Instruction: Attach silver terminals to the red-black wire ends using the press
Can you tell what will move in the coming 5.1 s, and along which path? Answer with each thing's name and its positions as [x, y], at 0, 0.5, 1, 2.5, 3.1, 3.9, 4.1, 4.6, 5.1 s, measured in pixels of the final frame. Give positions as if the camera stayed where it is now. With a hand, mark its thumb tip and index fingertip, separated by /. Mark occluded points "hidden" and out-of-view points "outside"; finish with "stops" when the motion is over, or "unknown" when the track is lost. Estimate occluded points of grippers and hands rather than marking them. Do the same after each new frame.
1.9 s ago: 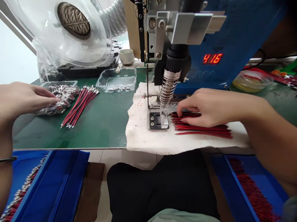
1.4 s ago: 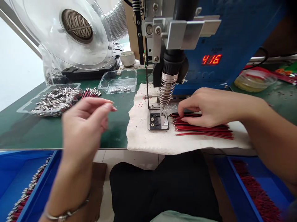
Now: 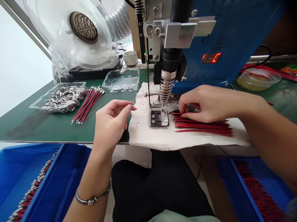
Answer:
small silver terminal: [133, 107] [155, 103] [158, 106] [162, 109] stops
left hand: [133, 107]/[132, 106] [158, 104]/[152, 103] [159, 106]/[154, 108] [160, 109]/[157, 111] stops
right hand: [183, 114]/[185, 117] [181, 114]/[179, 117] [179, 113]/[179, 118] [169, 111]/[166, 117] [168, 111]/[172, 113] stops

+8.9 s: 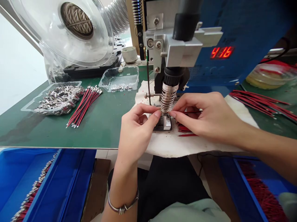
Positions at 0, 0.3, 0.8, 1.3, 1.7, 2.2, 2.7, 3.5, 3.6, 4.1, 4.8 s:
red-black wire: [189, 112] [189, 113] [188, 110] [188, 112] [188, 112] [188, 112] [188, 112] [188, 112] [188, 112] [187, 112] [199, 132]
small silver terminal: [164, 113] [164, 113] [165, 112] [165, 113] [165, 113] [164, 113] [164, 114] [165, 114] [165, 114] [164, 114] [175, 130]
left hand: [160, 111]/[158, 115] [160, 111]/[158, 115] [163, 107]/[159, 114] [162, 110]/[159, 117] [163, 109]/[159, 117] [156, 101]/[153, 115] [154, 102]/[150, 120] [153, 101]/[150, 120] [153, 102]/[150, 121] [154, 102]/[151, 121] [182, 140]/[191, 145]
right hand: [169, 112]/[174, 118] [169, 112]/[174, 118] [173, 111]/[173, 118] [173, 113]/[169, 118] [174, 113]/[170, 118] [174, 112]/[171, 118] [175, 113]/[171, 120] [175, 112]/[171, 119] [175, 112]/[171, 119] [174, 113]/[171, 120] [179, 132]/[186, 140]

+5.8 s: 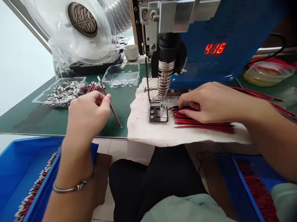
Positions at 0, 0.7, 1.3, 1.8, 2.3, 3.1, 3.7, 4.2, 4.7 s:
red-black wire: [110, 104] [92, 98] hidden hidden hidden hidden hidden hidden hidden
left hand: [109, 100]/[108, 109] [106, 94]/[88, 105] [84, 86]/[68, 93] [76, 95]/[65, 97] [72, 77]/[75, 75] [155, 96]/[154, 99] [158, 97]/[153, 102] stops
right hand: [183, 111]/[183, 112] [184, 121]/[186, 125] [184, 120]/[185, 124] [182, 116]/[183, 121] [174, 107]/[174, 110] [167, 106]/[167, 109] [168, 105]/[165, 111] [168, 105]/[165, 110] [168, 106]/[164, 113]

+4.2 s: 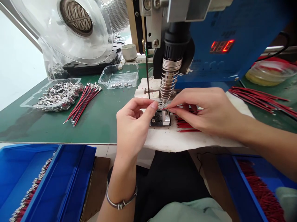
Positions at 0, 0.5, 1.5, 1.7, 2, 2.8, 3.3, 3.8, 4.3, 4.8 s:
left hand: [162, 100]/[155, 105] [163, 101]/[155, 106] [164, 104]/[158, 107] [164, 103]/[159, 106] [164, 104]/[159, 106] [162, 106]/[159, 109] stops

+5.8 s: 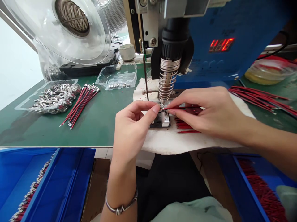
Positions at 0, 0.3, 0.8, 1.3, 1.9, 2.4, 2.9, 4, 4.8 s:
red-black wire: [186, 108] [187, 108] [188, 108] [187, 108] [187, 108] [187, 108] [187, 108] [187, 109] [174, 135]
small silver terminal: [163, 109] [163, 109] [163, 110] [163, 109] [163, 110] [163, 111] [162, 110] [162, 110] [151, 105]
left hand: [162, 105]/[157, 108] [165, 107]/[158, 110] [163, 107]/[157, 111] [161, 105]/[156, 112] [149, 99]/[154, 120] [148, 100]/[153, 119] [147, 99]/[154, 118] [147, 99]/[154, 119] [175, 124]/[183, 141]
right hand: [170, 109]/[165, 114] [171, 109]/[166, 115] [174, 108]/[167, 114] [174, 108]/[169, 114] [175, 107]/[169, 115] [175, 107]/[169, 115] [174, 108]/[169, 115] [175, 108]/[170, 116] [182, 117]/[184, 124]

